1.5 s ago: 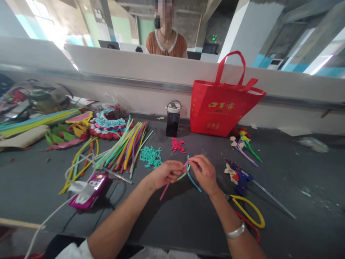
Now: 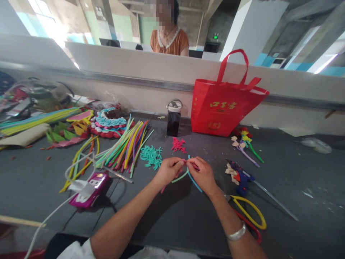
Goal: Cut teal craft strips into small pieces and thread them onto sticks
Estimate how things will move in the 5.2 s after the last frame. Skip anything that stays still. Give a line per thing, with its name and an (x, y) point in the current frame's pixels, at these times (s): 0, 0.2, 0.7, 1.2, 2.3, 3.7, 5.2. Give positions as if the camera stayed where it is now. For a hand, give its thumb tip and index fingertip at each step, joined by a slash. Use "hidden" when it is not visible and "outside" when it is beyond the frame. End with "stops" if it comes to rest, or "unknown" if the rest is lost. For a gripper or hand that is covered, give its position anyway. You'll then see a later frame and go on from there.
right hand: (189, 163)/(186, 164) (188, 165)/(186, 166) (188, 166)/(185, 168) (187, 168)/(185, 170) (187, 167)/(185, 170) (185, 169)/(181, 171) (186, 168)/(185, 174)

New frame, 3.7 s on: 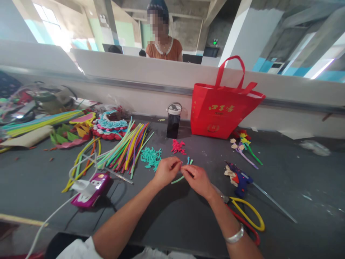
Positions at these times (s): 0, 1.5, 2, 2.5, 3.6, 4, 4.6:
left hand: (180, 163)/(181, 168) (182, 167)/(182, 171) (186, 172)/(186, 177) (180, 164)/(182, 168) (180, 167)/(181, 172) (187, 169)/(188, 172) (182, 166)/(184, 170)
right hand: (184, 170)/(180, 173) (185, 170)/(185, 175) (188, 166)/(187, 169) (183, 167)/(182, 171) (185, 168)/(184, 171) (187, 165)/(188, 169) (184, 166)/(185, 171)

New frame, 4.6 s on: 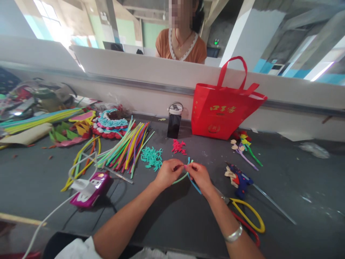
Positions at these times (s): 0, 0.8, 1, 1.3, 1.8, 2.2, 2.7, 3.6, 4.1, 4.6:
left hand: (183, 167)/(185, 170) (187, 172)/(189, 175) (187, 167)/(186, 171) (184, 164)/(184, 165) (184, 167)/(187, 169) (185, 171)/(183, 171) (184, 171)/(179, 172) (184, 171)/(189, 169) (186, 168)/(185, 170) (183, 169)/(179, 170)

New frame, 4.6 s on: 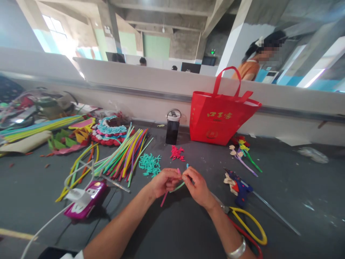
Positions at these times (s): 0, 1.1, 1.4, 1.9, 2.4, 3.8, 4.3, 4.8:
left hand: (181, 176)/(177, 178) (182, 175)/(187, 173) (183, 175)/(184, 178) (184, 181)/(183, 182) (185, 177)/(186, 179) (183, 173)/(186, 175) (184, 176)/(184, 183) (185, 176)/(185, 177)

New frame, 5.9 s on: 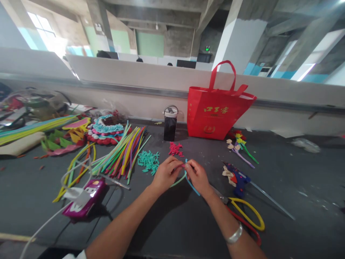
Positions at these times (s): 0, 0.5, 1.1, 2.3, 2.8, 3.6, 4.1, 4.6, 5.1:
left hand: (181, 168)/(185, 166) (184, 169)/(182, 172) (183, 168)/(182, 168) (184, 171)/(181, 178) (182, 165)/(181, 172) (184, 166)/(182, 172) (184, 168)/(185, 175) (183, 172)/(181, 176) (184, 181)/(183, 183)
right hand: (186, 165)/(186, 171) (186, 167)/(186, 173) (186, 166)/(186, 172) (185, 168)/(186, 175) (187, 167)/(185, 163) (186, 167)/(184, 167) (185, 167)/(184, 168) (196, 159)/(197, 162) (186, 168)/(187, 164)

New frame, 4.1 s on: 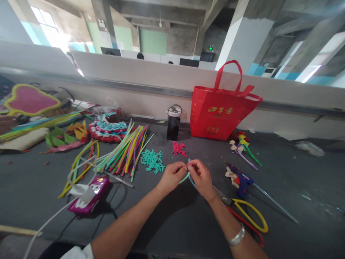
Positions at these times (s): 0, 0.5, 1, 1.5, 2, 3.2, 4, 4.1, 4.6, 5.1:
bunch of pink, green and blue craft strips: (188, 175) (190, 175) (190, 176) (188, 181) (186, 179) (185, 201) (167, 184) (167, 186) (165, 186) (177, 184)
scissors with red and yellow handles: (238, 210) (238, 210) (238, 210) (238, 210) (238, 210) (238, 210) (231, 205) (232, 206) (211, 165) (210, 166)
left hand: (188, 168)/(188, 175) (186, 171)/(184, 175) (187, 180)/(185, 182) (185, 162)/(185, 167) (190, 160)/(189, 168) (199, 178)/(196, 184) (179, 171)/(177, 170) (179, 172)/(178, 170) (180, 173)/(177, 176) (186, 185)/(183, 180)
right hand: (188, 167)/(188, 168) (200, 159)/(200, 161) (188, 167)/(189, 163) (185, 167)/(183, 168) (185, 171)/(183, 170) (195, 175)/(189, 176) (244, 222)/(238, 206) (243, 221)/(239, 206) (204, 167)/(205, 161) (182, 174)/(180, 174)

